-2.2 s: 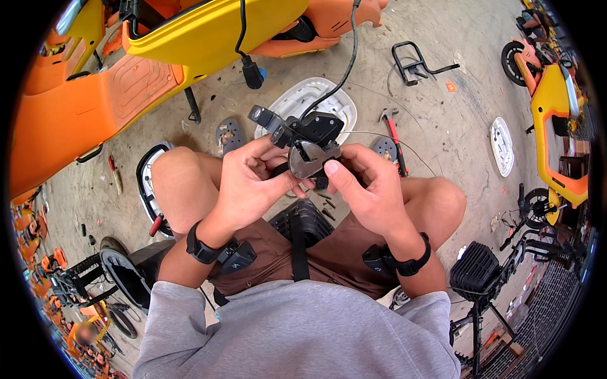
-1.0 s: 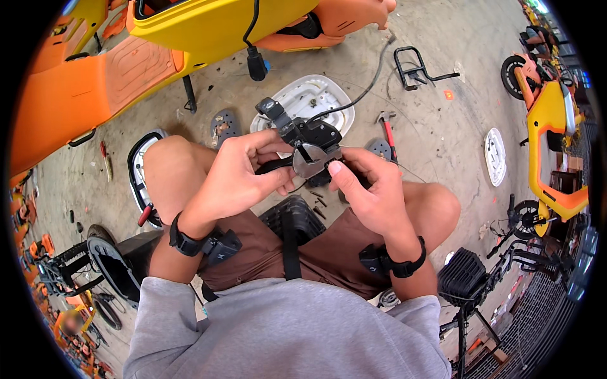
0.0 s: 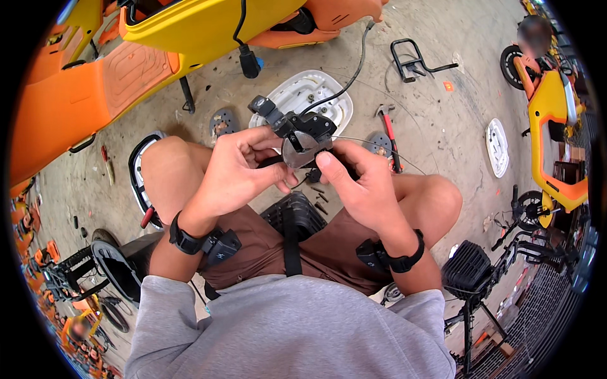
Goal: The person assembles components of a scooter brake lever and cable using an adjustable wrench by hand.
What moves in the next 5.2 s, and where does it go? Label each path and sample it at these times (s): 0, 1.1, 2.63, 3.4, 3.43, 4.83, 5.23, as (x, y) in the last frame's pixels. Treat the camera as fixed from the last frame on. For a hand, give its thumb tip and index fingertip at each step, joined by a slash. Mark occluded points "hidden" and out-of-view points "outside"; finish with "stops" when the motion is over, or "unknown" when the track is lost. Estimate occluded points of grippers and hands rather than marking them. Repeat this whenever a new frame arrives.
black brake lever assembly with cable: (300, 125) (286, 125) (291, 118) (293, 134) (293, 134) (298, 142) (296, 132)
adjustable wrench with black handle: (321, 151) (315, 146) (324, 145) (343, 156) (344, 156) (336, 160) (332, 156)
left hand: (287, 168)/(293, 153) (264, 112)/(288, 143) (266, 106)/(289, 136) (257, 151)/(273, 158) (258, 151)/(274, 160) (262, 152)/(284, 151) (255, 141)/(278, 146)
right hand: (321, 158)/(320, 158) (311, 153)/(324, 169) (321, 154)/(326, 159) (337, 168)/(355, 145) (337, 168)/(356, 145) (337, 173)/(349, 153) (336, 171)/(344, 151)

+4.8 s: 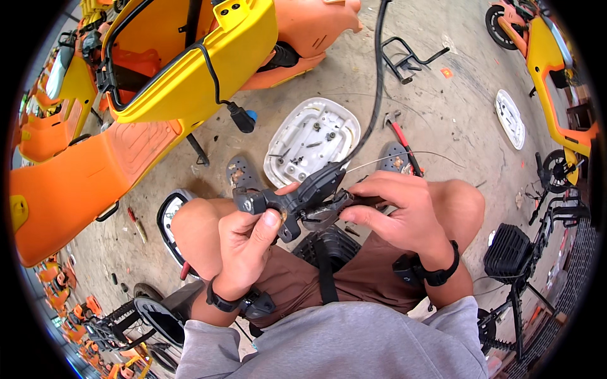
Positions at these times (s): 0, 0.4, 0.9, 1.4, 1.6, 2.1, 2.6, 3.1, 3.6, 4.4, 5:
black brake lever assembly with cable: (302, 196) (297, 187) (295, 189) (298, 189) (295, 189) (297, 189) (297, 189) (299, 187) (296, 198) (287, 212) (287, 212)
adjustable wrench with black handle: (342, 203) (339, 199) (338, 201) (340, 202) (339, 202) (339, 201) (338, 201) (341, 197) (341, 204) (331, 215) (329, 216)
left hand: (269, 215)/(291, 206) (261, 205)/(285, 203) (256, 206)/(283, 205) (262, 204)/(286, 210) (259, 204)/(284, 210) (259, 204)/(284, 212) (260, 203)/(286, 208) (263, 194)/(295, 199) (261, 202)/(299, 216) (258, 232)/(287, 234) (254, 224)/(282, 234)
right hand: (346, 215)/(354, 193) (345, 213)/(349, 191) (346, 212)/(349, 191) (347, 213)/(349, 191) (346, 214)/(348, 191) (346, 212)/(348, 190) (344, 212)/(348, 191) (342, 209)/(349, 188) (336, 217)/(346, 195) (329, 225)/(330, 203) (329, 225)/(331, 202)

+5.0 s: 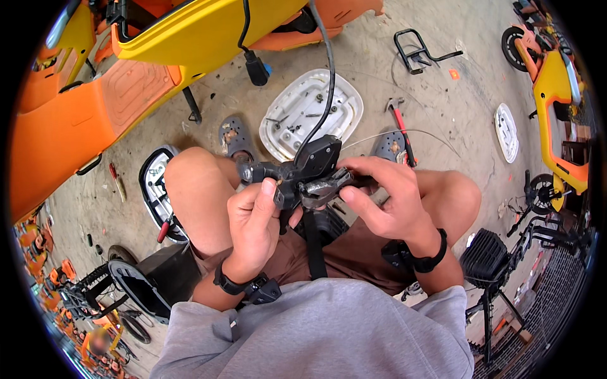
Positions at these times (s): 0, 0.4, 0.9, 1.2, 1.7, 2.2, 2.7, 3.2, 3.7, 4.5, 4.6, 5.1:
black brake lever assembly with cable: (300, 170) (305, 157) (308, 158) (306, 157) (307, 160) (304, 165) (303, 166) (292, 167) (289, 173) (276, 169) (281, 164) (295, 165)
adjustable wrench with black handle: (342, 180) (339, 169) (340, 175) (339, 173) (337, 175) (337, 180) (335, 181) (323, 181) (312, 190) (315, 199) (323, 193) (332, 177)
left hand: (261, 179)/(291, 194) (273, 162)/(304, 173) (266, 169)/(302, 175) (263, 168)/(301, 166) (263, 168)/(301, 173) (267, 174)/(299, 186) (265, 177)/(294, 193) (259, 190)/(285, 189) (261, 200)/(273, 175) (240, 184)/(265, 174) (246, 185)/(270, 177) (262, 179)/(282, 189)
right hand: (341, 190)/(347, 166) (340, 176)/(347, 158) (338, 182)/(343, 173) (338, 184)/(341, 171) (338, 179)/(339, 173) (335, 187)/(334, 180) (337, 187)/(338, 187) (320, 191)/(318, 188) (308, 196)/(310, 198) (309, 209)/(313, 195) (321, 203)/(322, 184) (338, 181)/(338, 165)

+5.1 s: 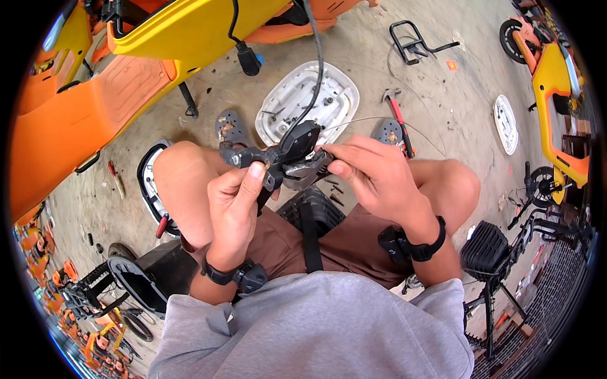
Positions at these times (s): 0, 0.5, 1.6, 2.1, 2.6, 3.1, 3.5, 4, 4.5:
black brake lever assembly with cable: (285, 152) (279, 146) (288, 148) (284, 146) (278, 143) (283, 148) (288, 156) (285, 148) (269, 140)
adjustable wrench with black handle: (322, 163) (312, 163) (321, 160) (329, 159) (320, 159) (321, 158) (326, 160) (322, 160) (304, 170)
left hand: (252, 167)/(273, 177) (244, 156)/(269, 168) (250, 156)/(269, 168) (251, 151)/(270, 155) (244, 149)/(265, 155) (252, 152)/(265, 166) (263, 154)/(270, 165) (256, 145)/(270, 157) (240, 144)/(258, 148)
right hand: (329, 167)/(329, 151) (317, 167)/(323, 160) (328, 158)/(333, 146) (341, 158)/(340, 147) (331, 160)/(329, 149) (335, 158)/(333, 145) (341, 156)/(341, 147) (338, 158)/(336, 151) (311, 171)/(311, 168)

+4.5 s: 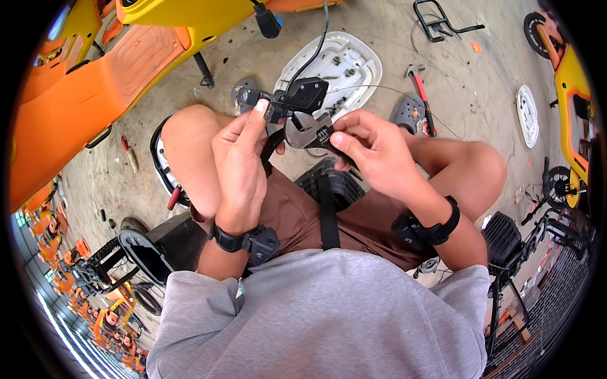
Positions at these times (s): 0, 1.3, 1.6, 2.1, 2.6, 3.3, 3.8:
black brake lever assembly with cable: (289, 101) (311, 120) (312, 123) (303, 114) (287, 99) (303, 112) (304, 114)
adjustable wrench with black handle: (325, 135) (350, 125) (349, 126) (342, 122) (320, 137) (359, 117) (358, 113)
left hand: (257, 105)/(277, 110) (287, 117)/(293, 129) (292, 119)/(294, 129) (279, 110)/(287, 118) (256, 102)/(273, 107) (266, 122)/(279, 135) (273, 113)/(285, 127)
right hand: (333, 137)/(333, 134) (373, 118)/(365, 112) (365, 116)/(357, 111) (359, 116)/(356, 109) (329, 136)/(321, 133) (384, 125)/(373, 104) (382, 114)/(370, 99)

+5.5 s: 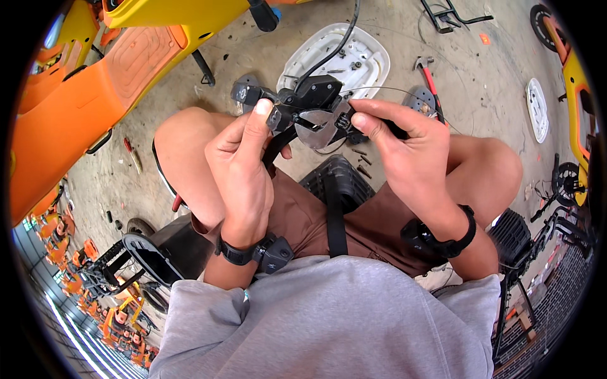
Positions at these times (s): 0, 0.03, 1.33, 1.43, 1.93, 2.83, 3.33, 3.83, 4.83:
black brake lever assembly with cable: (298, 99) (297, 99) (305, 113) (304, 112) (311, 112) (292, 93) (291, 86) (292, 89) (305, 134)
adjustable wrench with black handle: (344, 120) (343, 121) (366, 126) (365, 124) (370, 122) (345, 114) (330, 150) (355, 144) (372, 142)
left hand: (260, 106)/(282, 112) (259, 105)/(281, 110) (258, 120)/(280, 138) (260, 118)/(282, 136) (274, 114)/(293, 129) (253, 104)/(278, 106) (258, 104)/(281, 108) (243, 109)/(274, 106) (265, 144)/(292, 134)
right hand: (360, 118)/(356, 102) (358, 119)/(355, 102) (385, 130)/(372, 103) (386, 128)/(374, 101) (400, 120)/(380, 99) (357, 114)/(355, 95) (334, 136)/(324, 128) (367, 150)/(368, 121) (380, 149)/(384, 125)

